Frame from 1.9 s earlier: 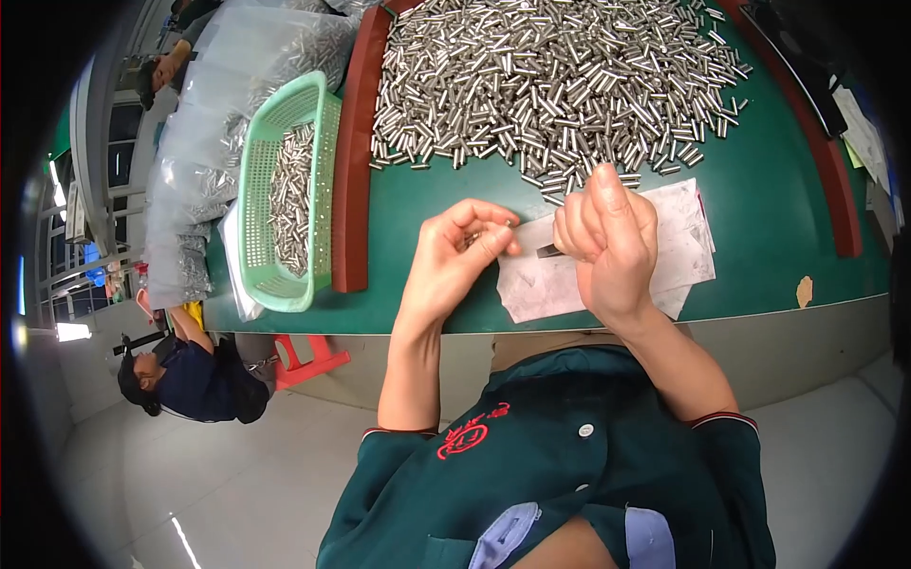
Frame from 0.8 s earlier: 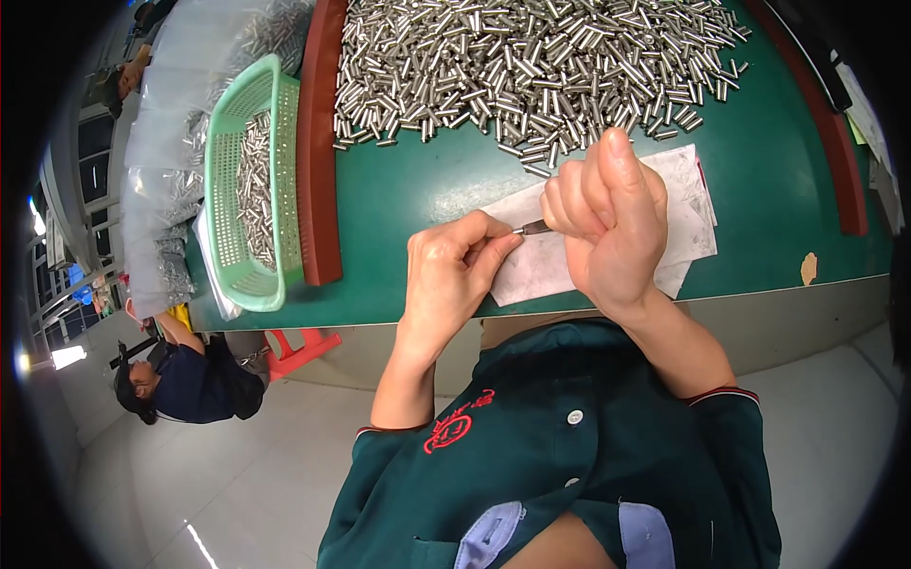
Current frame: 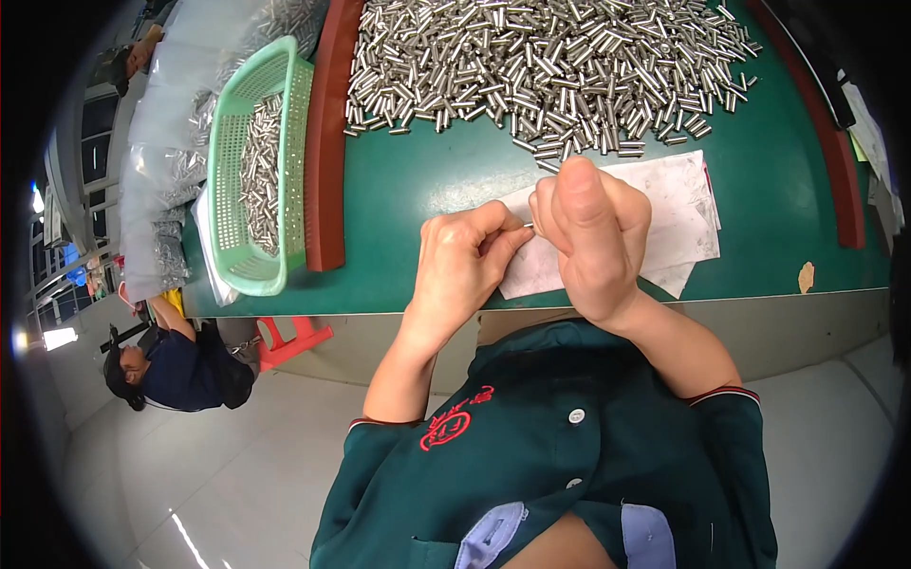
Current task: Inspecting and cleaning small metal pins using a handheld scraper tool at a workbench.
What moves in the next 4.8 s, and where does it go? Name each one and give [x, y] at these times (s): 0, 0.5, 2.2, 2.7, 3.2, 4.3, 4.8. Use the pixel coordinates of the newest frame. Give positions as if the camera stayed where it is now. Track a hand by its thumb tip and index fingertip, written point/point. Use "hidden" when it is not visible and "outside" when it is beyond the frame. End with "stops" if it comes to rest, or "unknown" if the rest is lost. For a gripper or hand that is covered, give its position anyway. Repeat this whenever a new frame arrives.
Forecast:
small metal pin: [527, 226] [487, 203] hidden hidden hidden hidden hidden
small metal pin: hidden hidden hidden hidden [533, 156] [520, 219] [518, 218]
left hand: [517, 235]/[503, 239] [473, 197]/[494, 192] [463, 158]/[481, 153] [481, 137]/[478, 162] [519, 166]/[511, 158] [509, 227]/[502, 222] [508, 227]/[501, 227]
right hand: [576, 167]/[579, 236] [602, 151]/[603, 228] [606, 150]/[603, 225] unknown

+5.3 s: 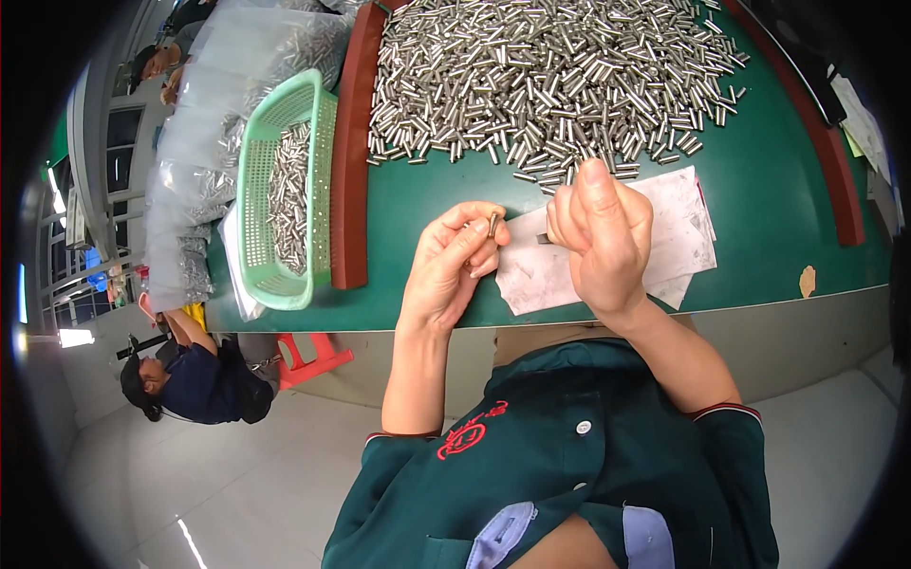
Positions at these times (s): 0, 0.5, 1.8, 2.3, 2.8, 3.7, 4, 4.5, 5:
small metal pin: hidden hidden [496, 207] [530, 236] [530, 238] [488, 230] [483, 231] [468, 228] hidden
left hand: [484, 223]/[498, 213] [474, 211]/[500, 204] [488, 211]/[483, 211] [520, 244]/[513, 242] [521, 242]/[515, 241] [484, 231]/[486, 232] [468, 225]/[484, 228] [446, 209]/[471, 219] [529, 191]/[519, 180]

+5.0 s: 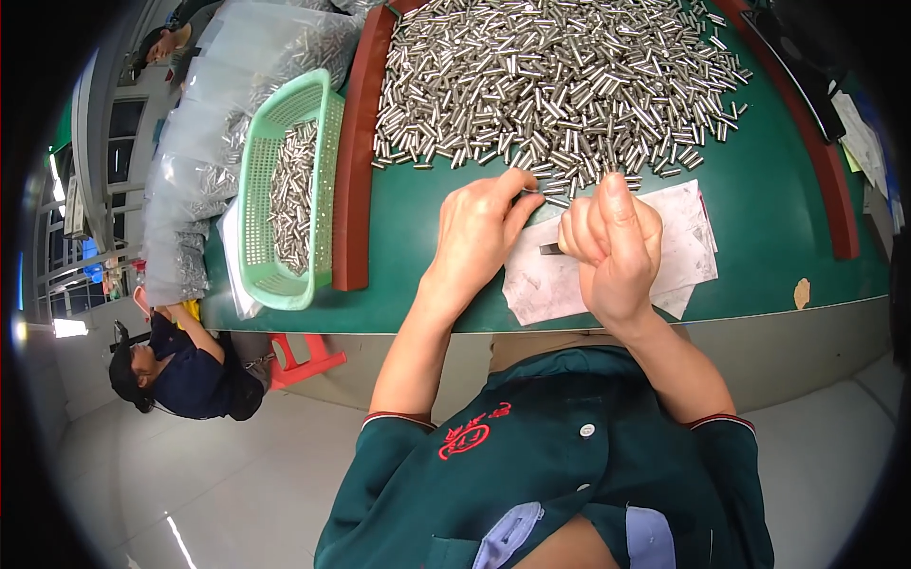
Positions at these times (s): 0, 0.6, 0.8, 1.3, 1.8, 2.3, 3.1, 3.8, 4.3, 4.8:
small metal pin: [534, 192] [525, 238] [527, 241] [532, 247] [531, 248] [530, 246] hidden hidden hidden hidden
small metal pin: hidden hidden hidden hidden hidden hidden hidden [500, 165] [498, 217] [511, 228]
left hand: [532, 200]/[523, 190] [518, 259]/[504, 246] [521, 253]/[506, 242] [515, 257]/[511, 250] [518, 255]/[513, 250] [516, 252]/[508, 250] [482, 197]/[493, 215] [499, 179]/[488, 171] [484, 217]/[496, 214] [499, 226]/[511, 219]
right hand: [615, 179]/[609, 246] [620, 172]/[614, 245] [617, 173]/[612, 244] [636, 175]/[620, 243] unknown

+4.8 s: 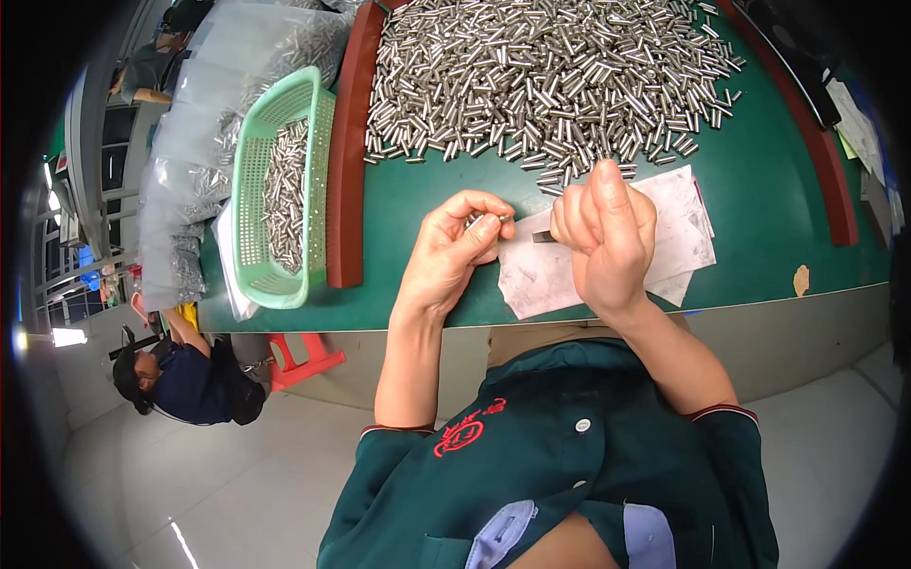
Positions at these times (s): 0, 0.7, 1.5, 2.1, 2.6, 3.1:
small metal pin: [503, 219] [527, 252] [526, 253] [486, 216] hidden hidden
left hand: [491, 217]/[502, 211] [516, 259]/[507, 257] [518, 258]/[508, 262] [477, 215]/[497, 211] [427, 211]/[454, 209] [361, 167]/[351, 157]

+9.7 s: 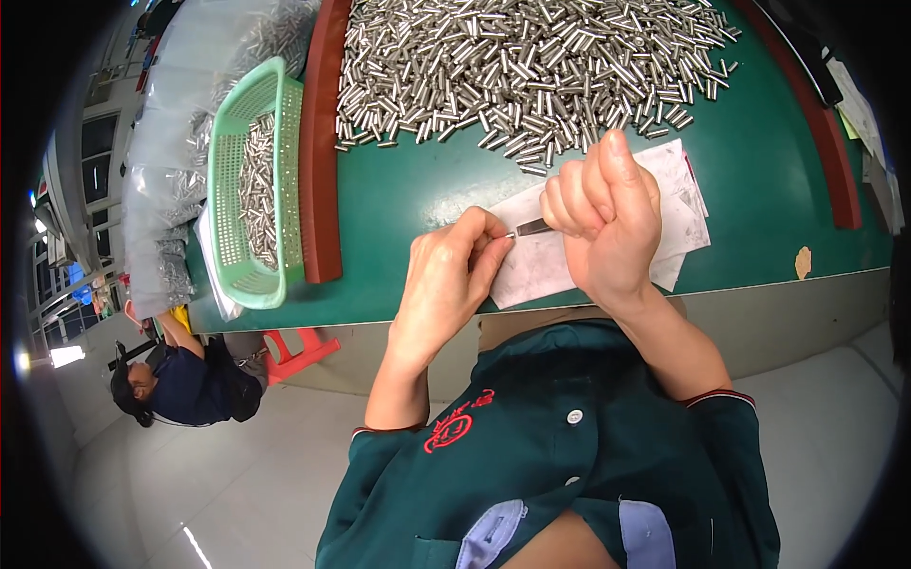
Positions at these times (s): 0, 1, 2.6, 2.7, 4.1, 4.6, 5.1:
handheld metal scraper: [532, 228] [515, 235] [523, 226] [521, 228] [521, 231] hidden hidden
small metal pin: [510, 235] [509, 237] [467, 191] [464, 191] hidden hidden hidden
small metal pin: hidden hidden hidden hidden [468, 126] [457, 190] [472, 206]
left hand: [499, 243]/[492, 239] [500, 246]/[491, 246] [457, 192]/[472, 190] [454, 192]/[470, 190] [464, 138]/[454, 133] [446, 195]/[457, 187] [465, 208]/[479, 202]
right hand: [619, 132]/[611, 213] [583, 152]/[581, 231] [589, 133]/[592, 208] [588, 134]/[591, 209] [597, 136]/[595, 209] unknown

